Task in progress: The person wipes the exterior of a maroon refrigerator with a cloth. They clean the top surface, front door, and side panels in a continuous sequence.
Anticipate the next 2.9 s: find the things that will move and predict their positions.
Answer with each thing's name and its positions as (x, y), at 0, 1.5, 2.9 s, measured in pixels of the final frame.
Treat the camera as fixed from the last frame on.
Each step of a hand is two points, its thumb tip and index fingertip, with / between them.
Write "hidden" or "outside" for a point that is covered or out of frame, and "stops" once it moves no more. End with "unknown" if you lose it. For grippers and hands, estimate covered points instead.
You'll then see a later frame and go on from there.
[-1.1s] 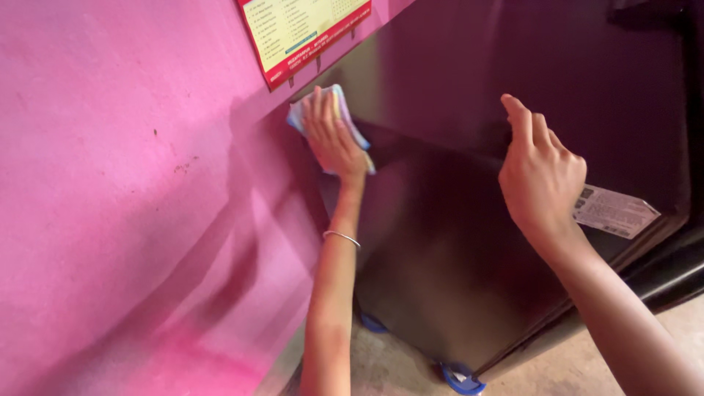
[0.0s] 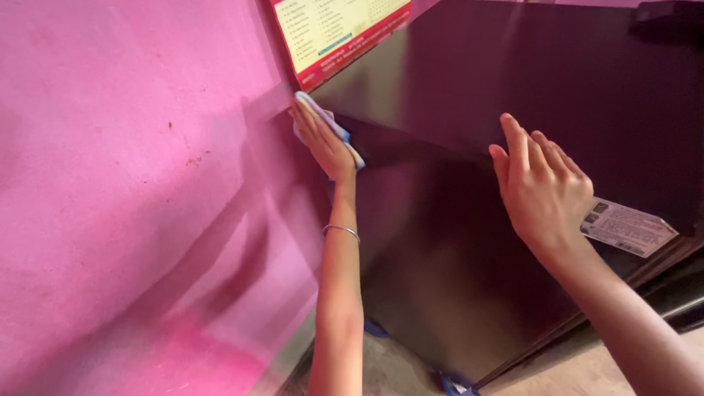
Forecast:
multicolored cleaning cloth: (327, 129) (464, 152) (434, 183)
left hand: (320, 118)/(297, 100) (492, 146)/(490, 110) (438, 169)/(409, 146)
right hand: (494, 143)/(512, 120) outside outside

